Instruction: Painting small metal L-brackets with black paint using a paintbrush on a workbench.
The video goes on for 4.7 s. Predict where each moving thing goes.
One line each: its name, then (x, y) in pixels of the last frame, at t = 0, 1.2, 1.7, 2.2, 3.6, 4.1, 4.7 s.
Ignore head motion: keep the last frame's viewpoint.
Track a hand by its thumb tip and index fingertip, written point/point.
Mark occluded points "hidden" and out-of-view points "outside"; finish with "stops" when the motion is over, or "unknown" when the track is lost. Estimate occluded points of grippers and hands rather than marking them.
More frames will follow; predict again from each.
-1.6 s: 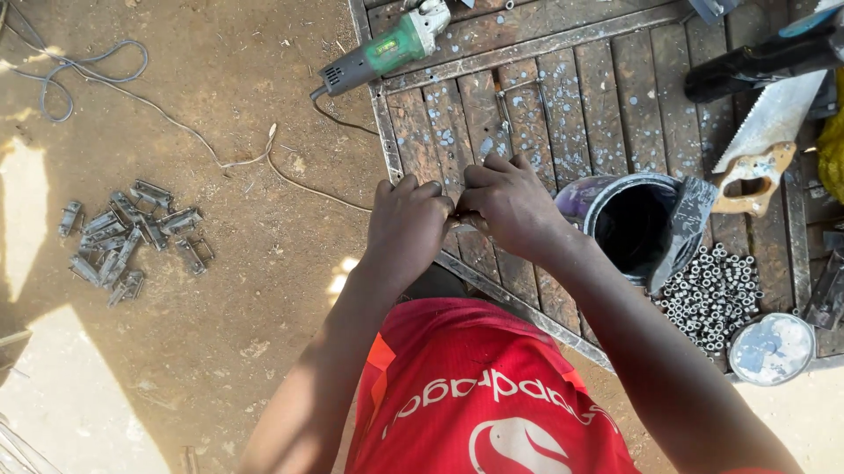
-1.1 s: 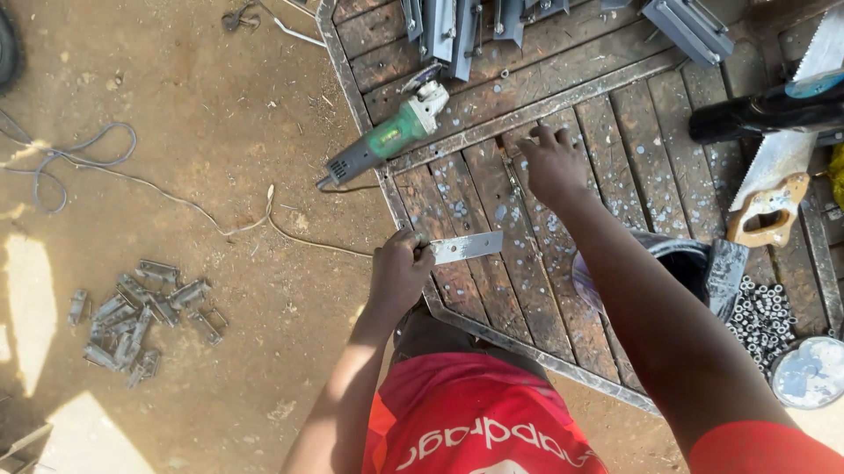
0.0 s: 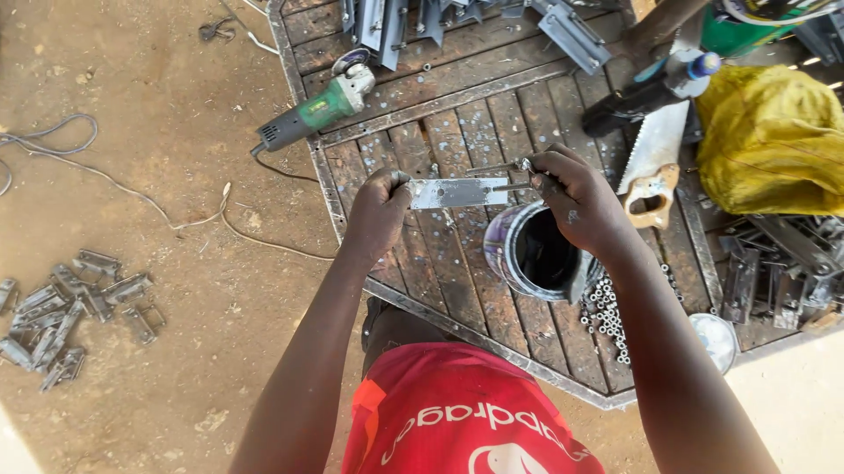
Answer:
grey painted metal L-bracket: (455, 194) (507, 231) (512, 244) (473, 300) (434, 245) (453, 231) (457, 229)
U-shaped metal latch rod: (501, 176) (539, 245) (533, 261) (487, 320) hidden hidden hidden
paint-covered paintbrush: (582, 274) (582, 274) (582, 274) (582, 274) (582, 274) (582, 274) (593, 245)
left hand: (403, 189)/(411, 190) (456, 212)/(465, 213) (460, 223)/(465, 227) (457, 273)/(474, 271) (441, 241)/(452, 268) (458, 226)/(456, 257) (468, 227)/(415, 249)
right hand: (541, 164)/(527, 164) (568, 242)/(551, 231) (549, 253)/(545, 237) (519, 267)/(495, 256) (448, 265)/(450, 260) (458, 272)/(464, 262) (599, 272)/(576, 265)

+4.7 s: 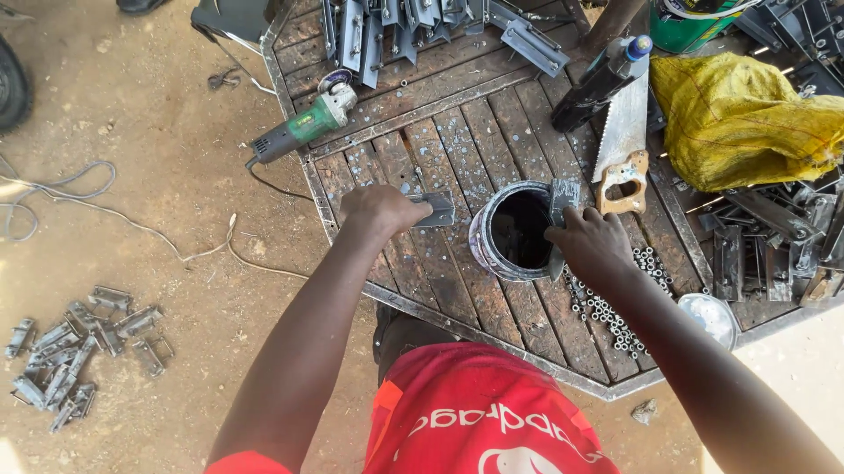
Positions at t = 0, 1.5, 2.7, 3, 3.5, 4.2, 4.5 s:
grey painted metal L-bracket: (429, 209) (474, 234) (470, 204) (462, 193) (454, 184) (452, 190) (421, 210)
U-shaped metal latch rod: hidden hidden (476, 201) (467, 191) (462, 185) (464, 193) (452, 191)
paint-covered paintbrush: (563, 221) (556, 212) (607, 210) (591, 224) (563, 240) (557, 237) (596, 242)
left hand: (437, 205)/(392, 232) (483, 222)/(438, 230) (487, 218)/(440, 182) (477, 232)/(431, 184) (473, 232)/(418, 178) (469, 233)/(427, 187) (432, 217)/(387, 200)
right hand: (570, 244)/(548, 240) (550, 222)/(541, 218) (611, 202)/(603, 207) (609, 221)/(595, 231) (573, 237)/(565, 241) (570, 236)/(562, 239) (592, 245)/(582, 240)

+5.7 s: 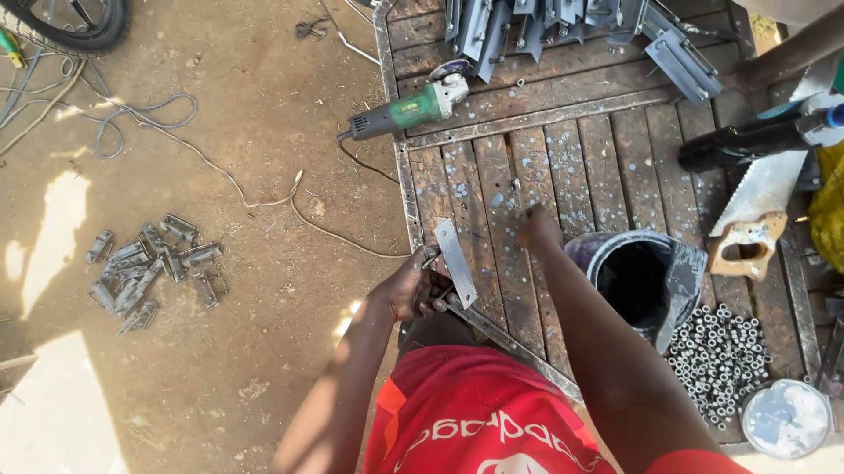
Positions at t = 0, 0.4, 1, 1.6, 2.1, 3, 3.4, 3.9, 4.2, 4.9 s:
grey painted metal L-bracket: (454, 261) (461, 239) (516, 244) (533, 264) (543, 279) (543, 288) (551, 290) (541, 260) (569, 198) (604, 131)
U-shaped metal latch rod: (518, 200) (532, 190) (544, 249) (564, 263) (553, 277) (547, 279) (550, 280) (542, 252) (570, 196) (611, 132)
left hand: (439, 245)/(453, 288) (445, 224)/(457, 265) (496, 229)/(505, 270) (512, 245)/(525, 289) (527, 258)/(530, 300) (522, 261)/(533, 308) (527, 261)/(539, 305) (503, 226)/(525, 269) (485, 189)/(500, 212) (500, 207)/(502, 217)
right hand: (522, 222)/(526, 218) (539, 223)/(526, 223) (560, 270)/(552, 265) (571, 290)/(568, 284) (560, 303)/(563, 282) (547, 301)/(560, 263) (548, 301)/(557, 275) (549, 271)/(558, 248) (564, 209)/(580, 198) (616, 136)/(624, 135)

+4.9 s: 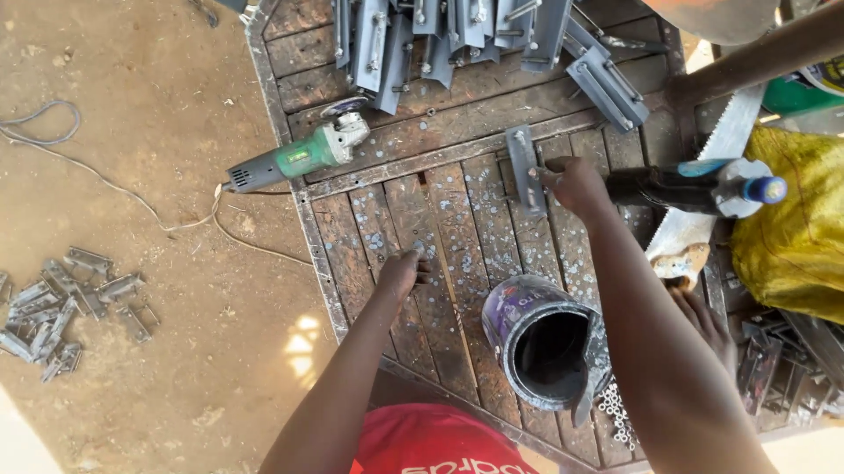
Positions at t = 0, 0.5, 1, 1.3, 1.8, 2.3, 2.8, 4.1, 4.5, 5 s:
paint-covered paintbrush: (593, 366) (593, 366) (597, 367) (626, 380) (483, 336) (459, 316) (454, 310) (454, 309) (504, 321) (646, 391)
left hand: (423, 252)/(428, 258) (465, 260)/(468, 267) (458, 338)/(458, 341) (483, 370)/(488, 379) (484, 360)/(486, 379) (455, 333)/(464, 352) (452, 327)/(458, 344) (457, 326)/(463, 347) (502, 356)/(500, 369) (602, 423)/(592, 443)
right hand: (538, 175)/(548, 168) (574, 332)/(604, 323) (566, 405)/(594, 401) (604, 423)/(614, 412) (567, 402)/(572, 395) (540, 330)/(541, 329) (530, 352)/(541, 352) (531, 358)/(538, 345) (555, 362)/(554, 363) (633, 424)/(626, 400)

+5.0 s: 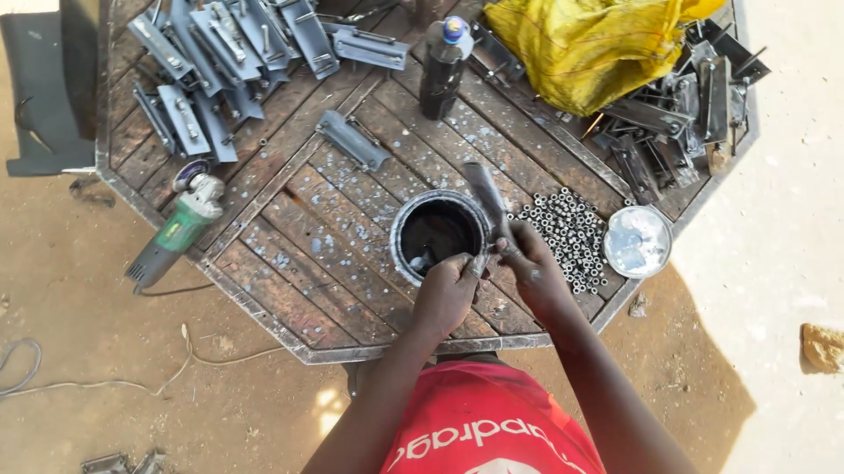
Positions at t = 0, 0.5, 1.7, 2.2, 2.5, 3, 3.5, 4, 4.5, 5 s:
paint-covered paintbrush: (489, 211) (484, 227) (504, 205) (351, 296) (349, 316) (361, 296) (353, 298) (318, 300) (322, 316) (327, 258)
bare metal L-bracket: hidden (726, 133) (457, 281) (346, 340) (346, 353) (358, 336) (351, 343) (342, 340) (342, 340) (355, 332)
left hand: (472, 254)/(484, 277) (490, 220)/(498, 233) (460, 262)/(465, 269) (320, 340)/(323, 329) (319, 337)/(322, 331) (343, 330)/(341, 322) (329, 336)/(329, 328) (324, 344)/(324, 333) (340, 333)/(344, 328) (339, 326)/(348, 315)
right hand: (498, 241)/(492, 231) (684, 142)/(691, 142) (491, 257)/(490, 248) (359, 328)/(364, 320) (356, 324)/(355, 326) (378, 343)/(374, 325) (358, 337)/(362, 325) (355, 343)/(351, 320) (349, 364)/(352, 316) (342, 308)/(340, 277)

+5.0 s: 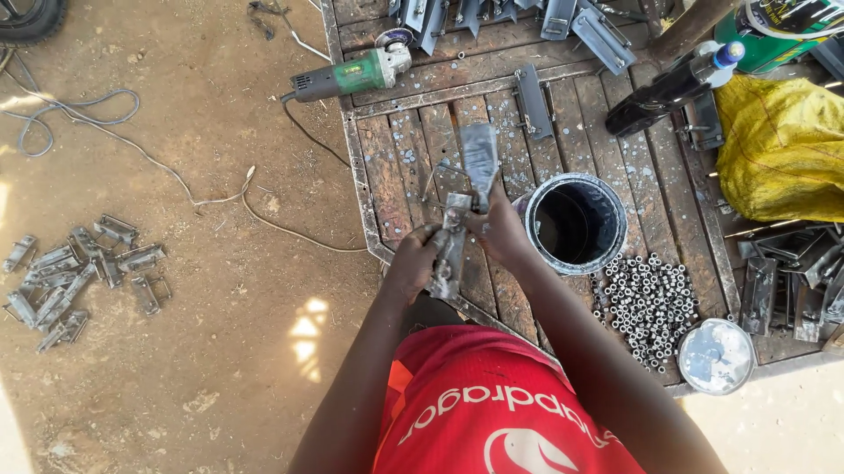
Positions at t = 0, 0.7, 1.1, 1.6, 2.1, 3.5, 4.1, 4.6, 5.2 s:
paint-covered paintbrush: (480, 167) (604, 205) (590, 217) (570, 212) (647, 217) (672, 209) (631, 207) (698, 207) (688, 200)
bare metal L-bracket: (450, 245) (473, 190) (477, 190) (477, 191) (530, 197) (549, 212) (527, 215) (547, 205) (557, 212)
left hand: (443, 230)/(447, 230) (466, 227)/(457, 214) (457, 213)/(458, 218) (456, 209)/(457, 208) (488, 218)/(490, 210) (500, 203)/(505, 217) (516, 200)/(519, 218) (502, 207)/(508, 219) (514, 217)/(503, 225)
right hand: (460, 216)/(475, 191) (613, 236)/(620, 209) (598, 230)/(595, 213) (566, 216)/(570, 208) (679, 209)/(665, 215) (723, 200)/(698, 208) (697, 193)/(672, 201) (745, 204)/(725, 208) (719, 201)/(709, 203)

